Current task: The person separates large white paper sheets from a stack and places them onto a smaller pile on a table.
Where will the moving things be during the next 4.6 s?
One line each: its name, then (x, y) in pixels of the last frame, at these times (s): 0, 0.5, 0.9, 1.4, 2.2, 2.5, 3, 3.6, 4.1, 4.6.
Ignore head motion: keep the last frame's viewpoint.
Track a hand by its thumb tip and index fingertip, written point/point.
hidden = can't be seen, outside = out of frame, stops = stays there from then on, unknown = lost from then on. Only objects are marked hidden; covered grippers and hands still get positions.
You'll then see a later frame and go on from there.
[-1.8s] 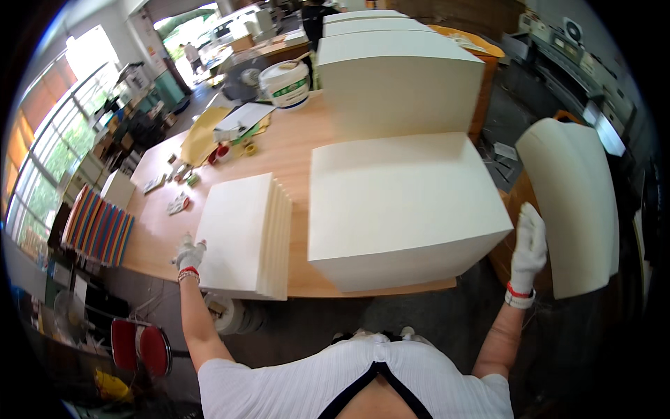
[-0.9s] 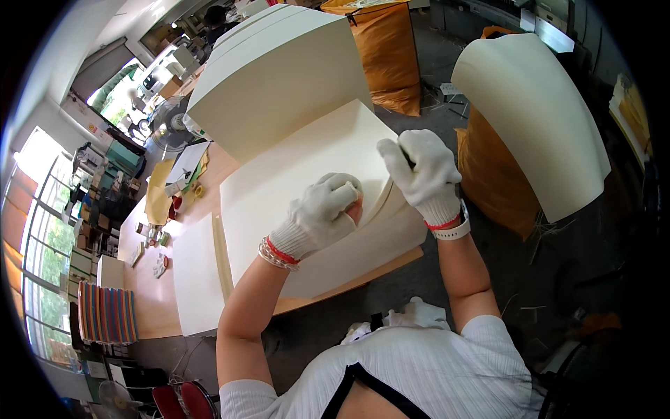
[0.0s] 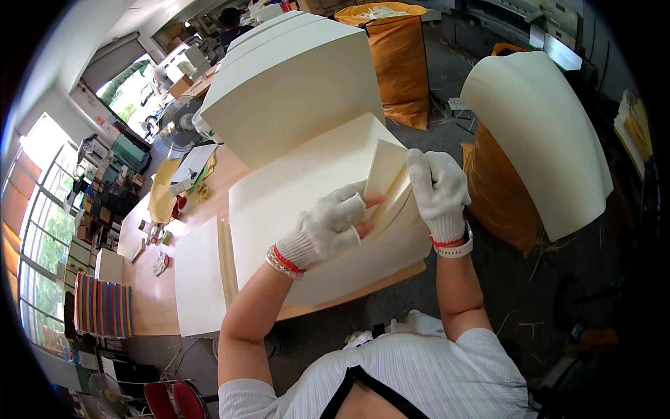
left hand: (366, 236)/(371, 208) (362, 231)/(370, 209) (373, 230)/(378, 198) (368, 229)/(373, 209) (362, 226)/(378, 208) (375, 232)/(376, 209) (375, 232)/(380, 207) (368, 228)/(380, 207) (367, 227)/(380, 208) (366, 225)/(384, 202)

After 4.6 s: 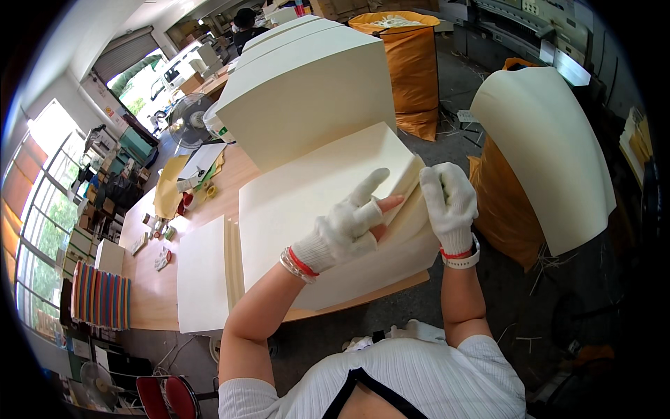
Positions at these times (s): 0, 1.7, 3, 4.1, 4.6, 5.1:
left hand: (375, 233)/(394, 211) (384, 238)/(380, 224) (383, 238)/(385, 221) (377, 234)/(393, 217) stops

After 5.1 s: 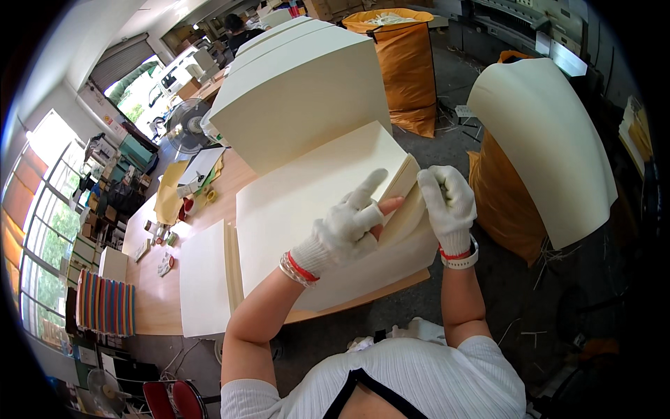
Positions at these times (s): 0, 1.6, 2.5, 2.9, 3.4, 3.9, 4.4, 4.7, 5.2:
batch of large white paper sheets: (322, 201) (323, 199) (321, 199) (315, 208) (150, 214) (121, 246) (164, 261) (192, 290) (188, 293)
left hand: (372, 231)/(387, 219) (377, 233)/(385, 215) (372, 231)/(388, 207) (386, 235)/(391, 202) (133, 234)/(109, 217) (111, 260)/(94, 255) (188, 264)/(168, 250) (191, 327)/(187, 320) (196, 335)/(194, 325)
right hand: (423, 174)/(427, 180) (424, 174)/(429, 182) (428, 195)/(432, 189) (401, 227)/(395, 211) (351, 243)/(337, 229) (257, 307)/(244, 277) (223, 288)/(224, 270) (233, 304)/(238, 282) (244, 329)/(237, 309)

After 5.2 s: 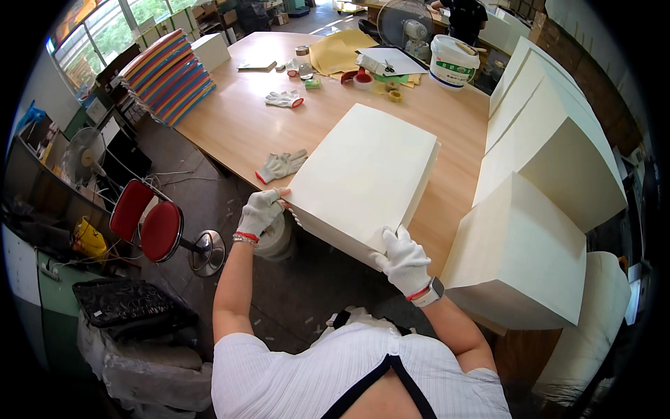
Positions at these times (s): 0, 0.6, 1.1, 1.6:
batch of large white paper sheets: (364, 172) (367, 176) (371, 175) (396, 179)
left hand: (279, 200)/(286, 189) (278, 201)/(286, 188) (278, 199)/(279, 183) (277, 200)/(270, 175)
right hand: (372, 255)/(387, 232) (372, 255)/(386, 230) (372, 253)/(378, 230) (437, 303)/(440, 287)

